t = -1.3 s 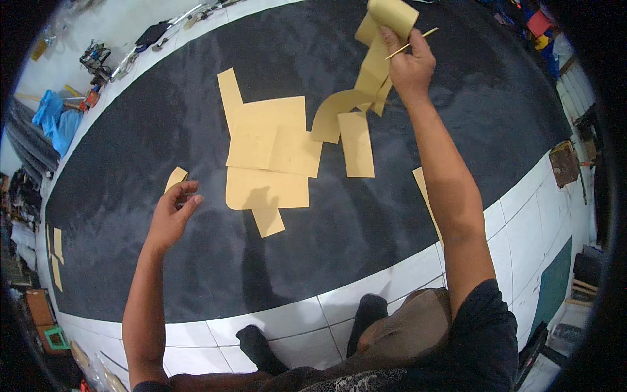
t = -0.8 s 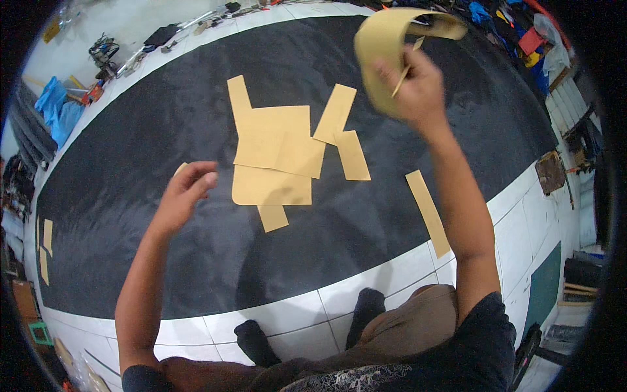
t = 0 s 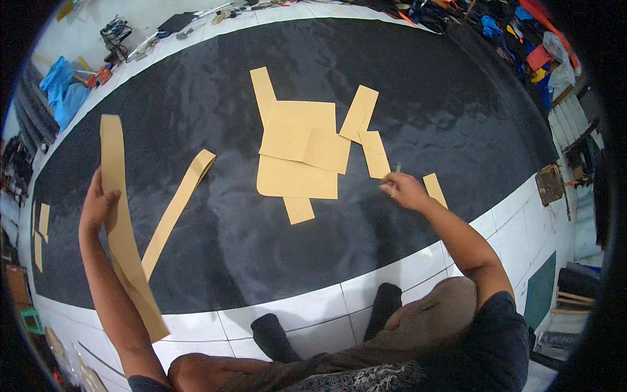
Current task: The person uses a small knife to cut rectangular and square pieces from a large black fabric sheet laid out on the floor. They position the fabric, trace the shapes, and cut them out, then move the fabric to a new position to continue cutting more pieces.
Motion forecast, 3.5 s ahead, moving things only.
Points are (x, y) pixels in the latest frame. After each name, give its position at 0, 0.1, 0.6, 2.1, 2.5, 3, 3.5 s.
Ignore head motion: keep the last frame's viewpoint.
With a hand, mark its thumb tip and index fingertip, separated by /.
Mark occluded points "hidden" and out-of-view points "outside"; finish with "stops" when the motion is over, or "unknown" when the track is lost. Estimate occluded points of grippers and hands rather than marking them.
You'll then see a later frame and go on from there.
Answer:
long curved tan pattern strip: (118, 220) (124, 210) (163, 226) (147, 226) stops
thin yellow pencil: (396, 177) (419, 183) (462, 239) (323, 149) (330, 148) (397, 154) (404, 157)
large rounded tan pattern panel: (298, 150) (298, 150) (298, 150) (301, 151) (323, 149) (366, 149) (376, 153)
long straight tan pattern strip: (265, 98) (265, 98) (265, 98) (265, 98) (287, 114) (336, 134) (336, 134)
wide tan rectangular pattern: (323, 151) (323, 151) (323, 151) (325, 149) (336, 151) (389, 159) (430, 156)
medium tan rectangular pattern: (359, 114) (359, 114) (359, 114) (359, 114) (359, 114) (408, 118) (425, 125)
short tan rectangular pattern: (375, 154) (375, 154) (375, 154) (375, 154) (375, 154) (419, 171) (442, 192)
left hand: (118, 193)/(109, 166) (123, 203)/(116, 178) (185, 237)/(174, 220) (243, 247)/(224, 214) (244, 248)/(226, 216) (242, 246)/(224, 213) (238, 247)/(221, 215)
right hand: (385, 190)/(387, 183) (405, 193)/(409, 188) (456, 238)/(461, 237) (312, 171)/(312, 151) (318, 171)/(320, 149) (380, 164)/(389, 150) (396, 173)/(396, 156)

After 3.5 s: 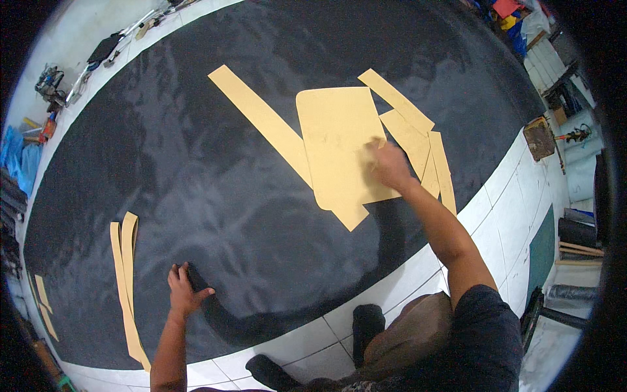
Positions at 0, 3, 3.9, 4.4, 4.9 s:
thin yellow pencil: (378, 148) hidden (376, 200) (393, 190) (431, 178)
large rounded tan pattern panel: (344, 146) outside (358, 142) (365, 140) (410, 135)
wide tan rectangular pattern: (409, 140) (409, 140) (409, 140) (409, 140) (446, 139)
medium tan rectangular pattern: (396, 100) (396, 100) (396, 100) (396, 100) (443, 102)
short tan rectangular pattern: (430, 178) (430, 178) (430, 178) (430, 178) (456, 178)
short narrow tan pattern strip: (443, 171) (443, 171) (443, 171) (443, 171) (467, 182)
left hand: (212, 293)/(185, 264) (219, 311)/(217, 306) (189, 311)/(185, 309) (198, 308)/(194, 305) (195, 316)/(191, 313)

